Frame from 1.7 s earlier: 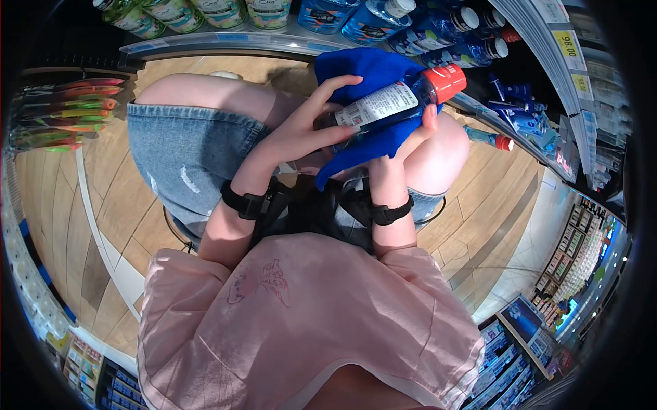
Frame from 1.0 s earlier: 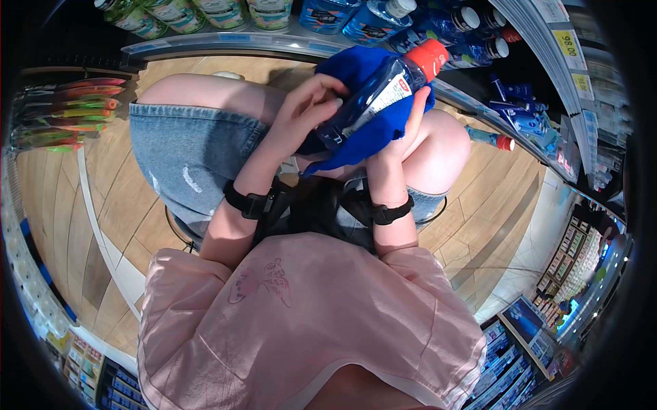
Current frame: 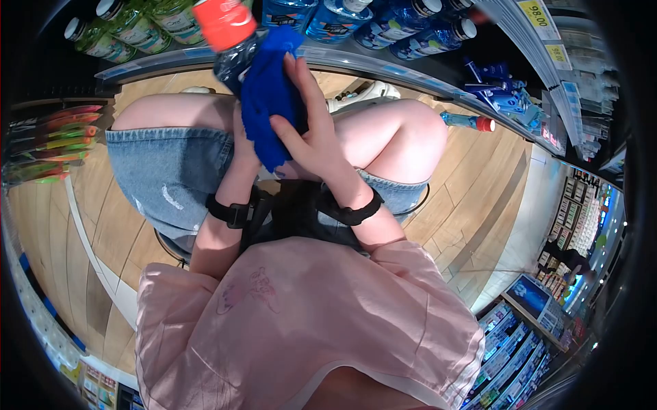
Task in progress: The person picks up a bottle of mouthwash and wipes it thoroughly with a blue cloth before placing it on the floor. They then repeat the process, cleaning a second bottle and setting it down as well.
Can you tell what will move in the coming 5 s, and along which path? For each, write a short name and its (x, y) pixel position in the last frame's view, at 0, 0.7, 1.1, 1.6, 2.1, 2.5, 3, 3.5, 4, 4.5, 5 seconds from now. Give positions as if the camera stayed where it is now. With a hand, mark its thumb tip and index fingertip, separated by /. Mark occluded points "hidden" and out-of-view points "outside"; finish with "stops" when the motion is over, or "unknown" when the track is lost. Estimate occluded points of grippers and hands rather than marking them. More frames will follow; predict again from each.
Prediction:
blue mouthwash bottle with red cap: (240, 64) (281, 99) (223, 119) (260, 156) (268, 132) (254, 94) (307, 103) (347, 127) (515, 144) (503, 66) (486, 45)
blue cleaning cloth: (273, 97) (284, 61) (288, 113) (298, 102) (295, 98) (318, 89) (327, 137) (329, 85) (343, 113) stops
left hand: (257, 94)/(266, 73) (300, 132)/(261, 71) (290, 133)/(251, 71) (306, 141)/(271, 80) (309, 114)/(264, 69) (302, 122)/(275, 70) (322, 142)/(306, 90) (326, 148)/(321, 104) (322, 126)/(327, 110) (323, 121)/(328, 110) (322, 118)/(328, 108)
right hand: (271, 124)/(284, 65) (295, 97)/(288, 82) (287, 103)/(284, 76) (300, 93)/(277, 94) (291, 93)/(278, 100) (324, 84)/(331, 63) (337, 84)/(344, 60) (365, 122)/(400, 102) (524, 125)/(535, 119) (504, 63)/(508, 49) (492, 36)/(492, 24)

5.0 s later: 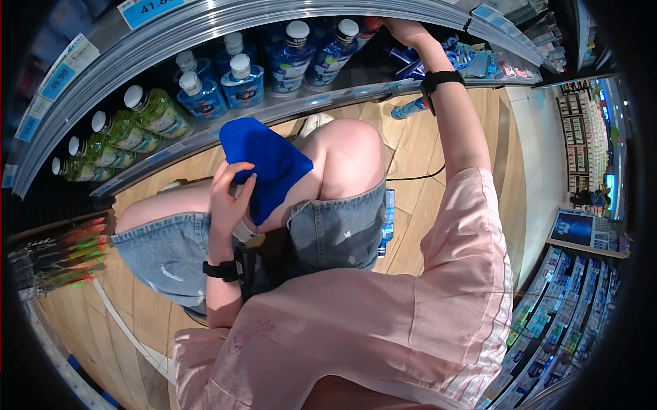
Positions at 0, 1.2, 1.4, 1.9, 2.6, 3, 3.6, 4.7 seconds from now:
blue mouthwash bottle with red cap: (364, 33) (353, 25) stops
blue mouthwash bottle with red cap: (410, 109) (411, 109) (392, 94) (227, 185) (206, 175) (243, 199) (254, 190) (254, 192)
blue cleaning cloth: (265, 164) (259, 168) (257, 166) (274, 196) (246, 136) (234, 153) (259, 146) (253, 142)
left hand: (252, 178)/(251, 168) (247, 178)/(247, 170) (243, 175)/(245, 164) (254, 205)/(238, 171) (228, 195)/(219, 166) (257, 210)/(248, 176) (261, 213)/(259, 188) (263, 209)/(254, 190)
right hand: (382, 17)/(377, 5) (425, 95)/(431, 87) (426, 82)/(433, 71) (191, 171)/(199, 144) (243, 134)/(253, 112) (234, 172)/(232, 124) (259, 124)/(244, 107) (259, 146)/(242, 106)

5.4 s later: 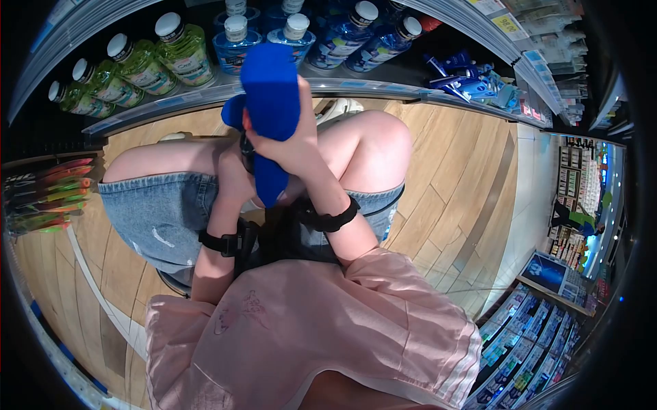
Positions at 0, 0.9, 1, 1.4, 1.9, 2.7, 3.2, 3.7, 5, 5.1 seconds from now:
blue mouthwash bottle with red cap: (248, 146) (250, 122) (252, 121) (280, 125) (277, 107) (271, 101) (279, 166) hidden hidden hidden
blue cleaning cloth: (270, 108) (289, 101) (293, 99) (309, 112) (313, 105) (290, 127) (316, 167) (286, 135) (304, 124) (309, 125)
left hand: (270, 154)/(261, 138) (261, 144)/(241, 127) (261, 142)/(240, 128) (270, 159)/(260, 127) (274, 152)/(255, 116) (260, 143)/(255, 125) (248, 208)/(278, 172) (266, 153)/(257, 131) (265, 155)/(264, 122) (269, 157)/(268, 121)
right hand: (251, 134)/(283, 72) (255, 142)/(286, 68) (252, 140)/(288, 70) (288, 121)/(305, 74) (346, 94)/(292, 75) (287, 122)/(290, 76) (337, 130)/(289, 83) (278, 124)/(293, 65) (330, 89)/(335, 79) (339, 91)/(336, 82)

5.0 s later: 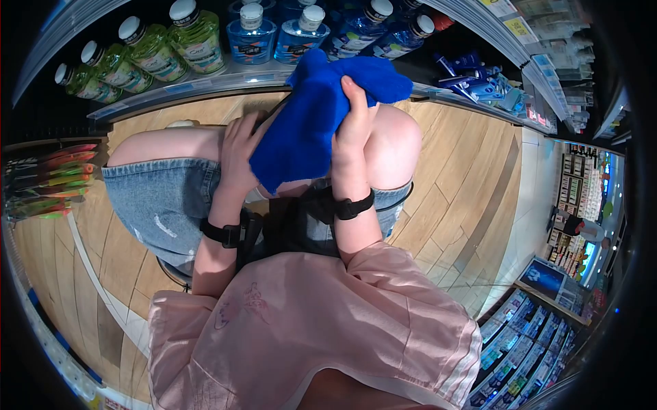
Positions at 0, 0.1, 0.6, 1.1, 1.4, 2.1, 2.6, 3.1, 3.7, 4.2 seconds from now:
blue mouthwash bottle with red cap: hidden hidden (288, 121) (244, 147) (236, 152) (251, 159) (255, 161) (266, 166) (211, 140) (238, 140)
blue cleaning cloth: (316, 115) (321, 116) (347, 109) (278, 129) (274, 129) (284, 133) (287, 122) (287, 123) (266, 120) (289, 126)
left hand: (276, 144)/(276, 110) (280, 145)/(281, 109) (285, 147)/(270, 98) (270, 131)/(239, 94) (232, 118)/(230, 88) (269, 131)/(249, 104) (283, 140)/(259, 113) (282, 143)/(262, 121) (250, 125)/(210, 95) (280, 139)/(237, 93)
right hand: (345, 80)/(349, 71) (353, 83)/(350, 74) (339, 79)/(327, 54) (252, 108)/(253, 93) (257, 96)/(259, 90) (271, 90)/(256, 93) (277, 88)/(276, 89) (272, 108)/(268, 100) (254, 106)/(255, 109) (275, 96)/(264, 93)

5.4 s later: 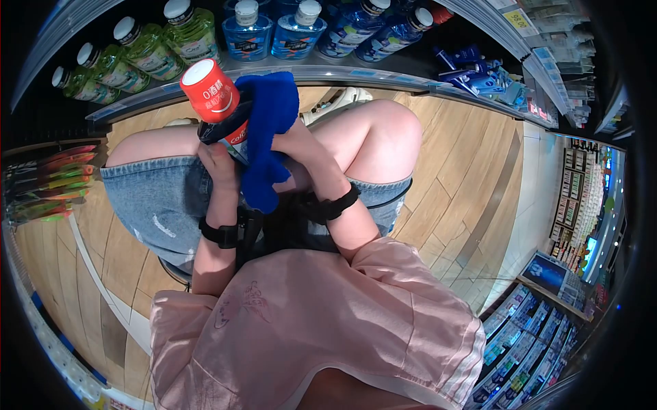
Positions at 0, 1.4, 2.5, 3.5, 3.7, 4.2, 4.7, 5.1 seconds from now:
blue mouthwash bottle with red cap: (226, 121) (261, 103) (272, 121) (257, 126) (260, 131) (274, 137) (358, 146) (457, 74)
blue cleaning cloth: (267, 128) (299, 111) (320, 99) (292, 107) (307, 95) (303, 106) (303, 106) (313, 136)
left hand: (212, 141)/(218, 115) (266, 117)/(246, 81) (293, 123)/(261, 90) (285, 135)/(259, 100) (283, 138)/(258, 105) (297, 152)/(270, 109) (295, 152)/(277, 114) (289, 136)/(280, 130)
right hand: (254, 140)/(250, 103) (260, 129)/(278, 88) (313, 84)/(322, 68) (271, 97)/(294, 67) (286, 97)/(336, 62) (278, 166)/(276, 114) (392, 188)/(436, 134) (472, 78)/(486, 64)

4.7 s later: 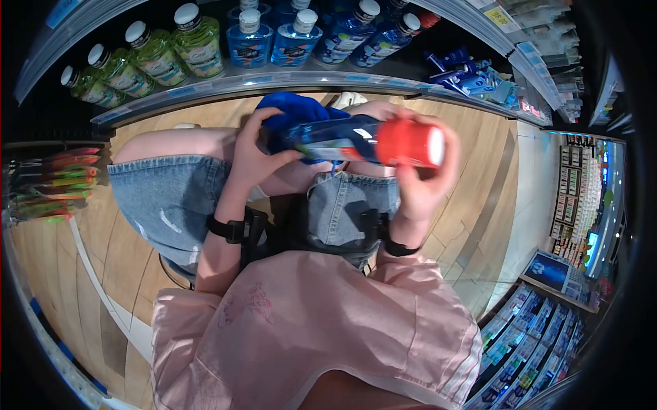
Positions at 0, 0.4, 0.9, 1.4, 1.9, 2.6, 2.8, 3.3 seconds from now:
blue mouthwash bottle with red cap: (354, 140) (444, 72) (416, 49) stops
blue cleaning cloth: (298, 111) (312, 134) stops
left hand: (296, 149)/(279, 113) (290, 135)/(282, 129) (287, 131)/(282, 127) stops
right hand: (386, 166)/(423, 117) (457, 74)/(471, 60) (430, 48)/(435, 32) (441, 52)/(436, 33) (439, 15)/(445, 7) (426, 23)/(432, 18) (435, 37)/(444, 26) (429, 45)/(442, 35)

